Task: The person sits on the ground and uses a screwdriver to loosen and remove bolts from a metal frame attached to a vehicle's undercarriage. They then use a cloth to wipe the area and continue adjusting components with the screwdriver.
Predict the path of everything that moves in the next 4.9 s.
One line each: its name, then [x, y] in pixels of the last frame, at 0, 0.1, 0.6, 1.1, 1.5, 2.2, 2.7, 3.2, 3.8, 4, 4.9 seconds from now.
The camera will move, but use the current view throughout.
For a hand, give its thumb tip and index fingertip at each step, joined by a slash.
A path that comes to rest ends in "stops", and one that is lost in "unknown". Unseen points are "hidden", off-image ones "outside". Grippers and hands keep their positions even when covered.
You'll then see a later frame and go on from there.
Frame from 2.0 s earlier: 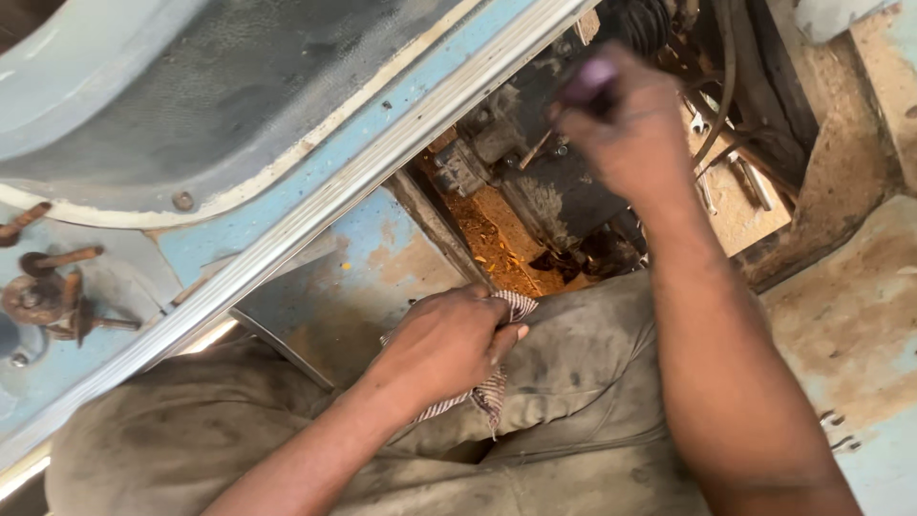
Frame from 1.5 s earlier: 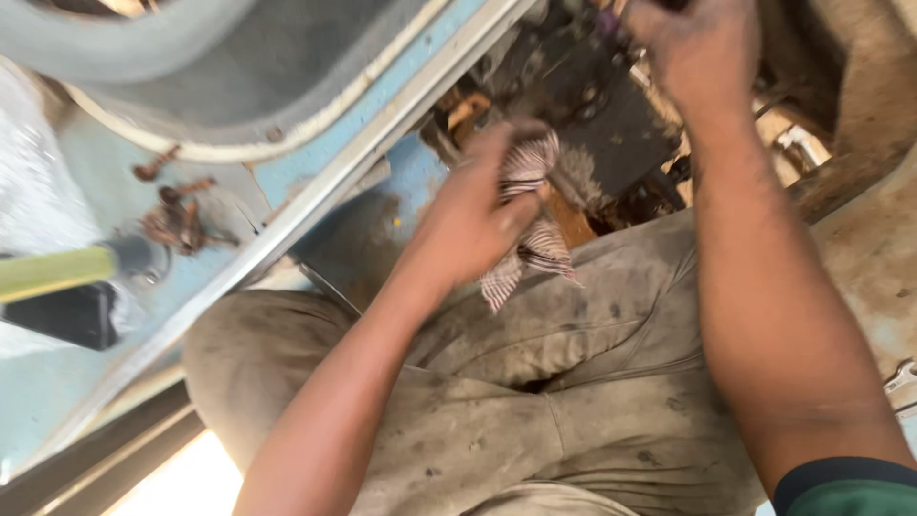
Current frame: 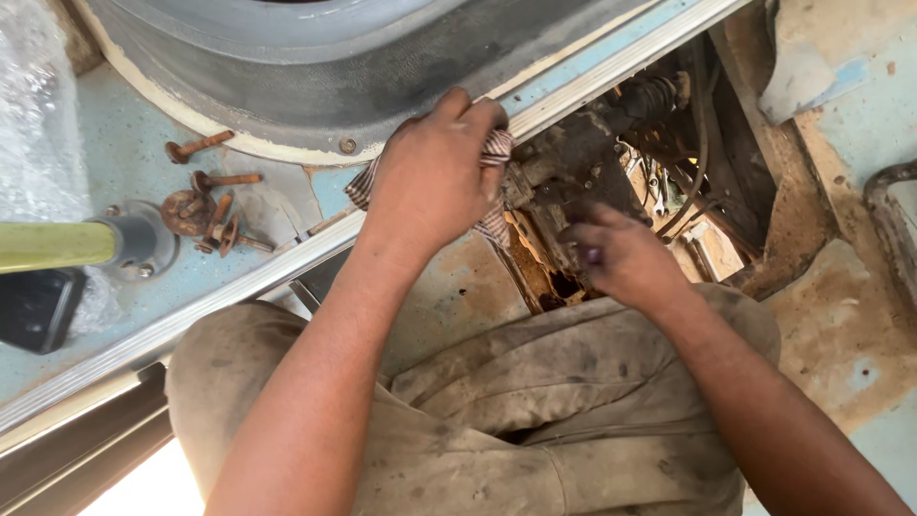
purple-handled screwdriver: [585, 251] [610, 207] [593, 180] [608, 175] [608, 172] [605, 161] [608, 195] [588, 225] [594, 217] [590, 219] [616, 190]
striped cloth rag: [466, 179] [459, 178] [453, 175] [454, 171] [452, 178] [449, 179] [477, 199] [475, 198] [472, 197] [487, 209] [481, 213]
left hand: [486, 169]/[485, 119] [487, 170]/[483, 117] [491, 169]/[480, 117] [496, 164]/[487, 105] [494, 168]/[482, 113] [494, 167]/[487, 113] [502, 185]/[502, 136] [500, 184]/[501, 141] [508, 186]/[509, 150] [525, 202]/[518, 165] [511, 204]/[513, 173]
right hand: [588, 247]/[566, 230] [606, 217]/[592, 208] [625, 198]/[606, 173] [600, 188]/[597, 173] [650, 177]/[625, 163] [609, 173]/[605, 157] [606, 216]/[607, 192] [600, 251]/[581, 226] [586, 239]/[579, 218] [586, 235]/[580, 212] [623, 216]/[612, 195]

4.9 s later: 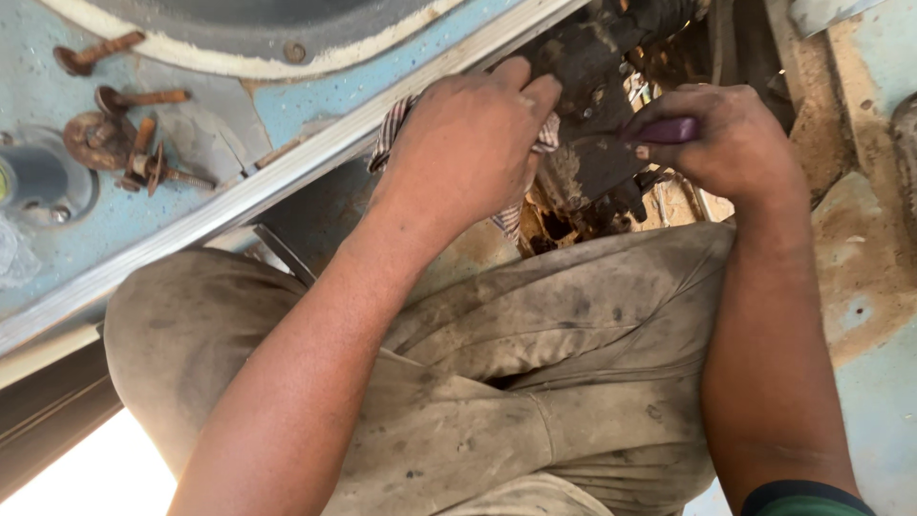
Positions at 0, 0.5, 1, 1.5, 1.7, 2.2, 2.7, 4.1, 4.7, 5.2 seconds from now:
purple-handled screwdriver: [632, 133] [633, 146] [628, 141] [626, 150] [636, 132] [631, 138] [619, 152] [636, 154] stops
striped cloth rag: [487, 155] [491, 160] [483, 156] [482, 165] [482, 167] [478, 168] [475, 170] [476, 173] [466, 190] [469, 213]
left hand: [523, 144]/[528, 106] [512, 140]/[532, 106] [510, 151]/[536, 109] [513, 152]/[534, 116] [512, 154]/[532, 120] [509, 154]/[535, 114] [510, 152]/[535, 117] [509, 155]/[526, 124] [490, 175]/[523, 131] [504, 197]/[513, 178]
right hand: [637, 164]/[627, 140] [638, 158]/[632, 130] [650, 154]/[639, 125] [646, 159]/[634, 135] [642, 160]/[634, 133] [640, 154]/[632, 127] [643, 163]/[636, 134] [649, 160]/[641, 134] [642, 160]/[634, 133] [649, 157]/[647, 136]

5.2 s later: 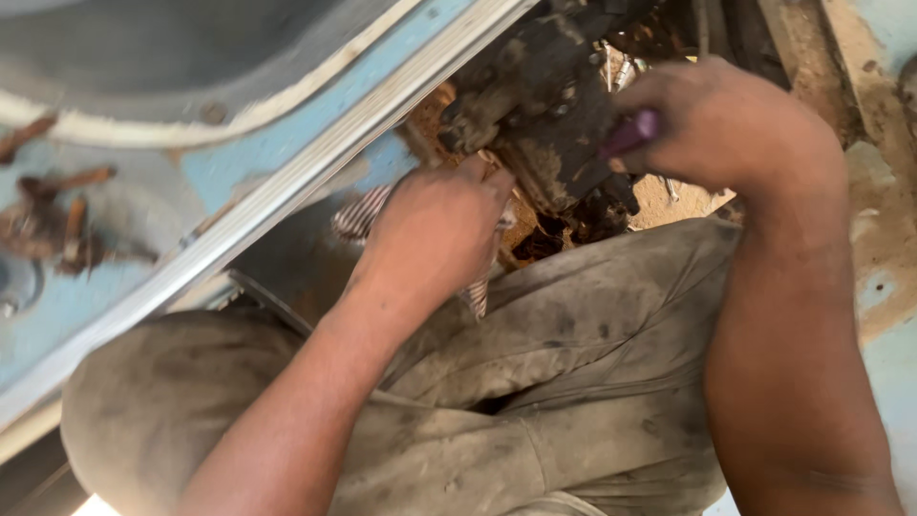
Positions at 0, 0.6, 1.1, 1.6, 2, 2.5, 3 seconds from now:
purple-handled screwdriver: [610, 146] [526, 139] [515, 175] [505, 208] [607, 228] [721, 216] [654, 24]
striped cloth rag: [437, 236] [460, 293] [501, 274] [547, 253] [537, 174] [591, 171] [664, 80]
left hand: [471, 217]/[481, 195] [472, 284]/[477, 255] [475, 281]/[466, 252] [546, 244]/[532, 210] [615, 239]/[630, 200] [722, 222]/[717, 204] [685, 125]/[653, 104]
right hand: [626, 155]/[623, 131] [542, 163]/[534, 135] [490, 192]/[513, 194] [440, 265]/[435, 242] [430, 309]/[415, 286] [478, 277]/[463, 275] outside

